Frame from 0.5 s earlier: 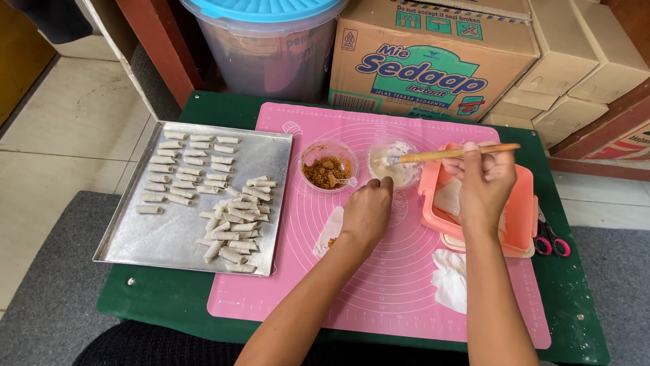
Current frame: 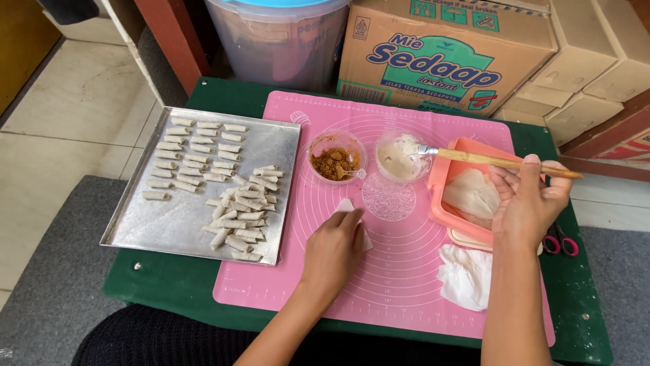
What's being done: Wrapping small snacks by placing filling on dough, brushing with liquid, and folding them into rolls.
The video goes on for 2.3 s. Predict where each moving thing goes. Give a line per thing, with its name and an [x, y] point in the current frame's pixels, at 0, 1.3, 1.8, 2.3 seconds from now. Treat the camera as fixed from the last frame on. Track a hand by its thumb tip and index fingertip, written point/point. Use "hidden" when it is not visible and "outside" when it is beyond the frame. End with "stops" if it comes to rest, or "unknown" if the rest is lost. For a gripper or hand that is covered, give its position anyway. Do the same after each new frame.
wooden-handled brush: [498, 162] [438, 201] [418, 204] [475, 186]
left hand: [356, 227]/[359, 216] [320, 247]/[325, 239] stops
right hand: [534, 157]/[541, 165] [470, 199]/[480, 204] [446, 201]/[457, 203] [512, 194]/[525, 198]

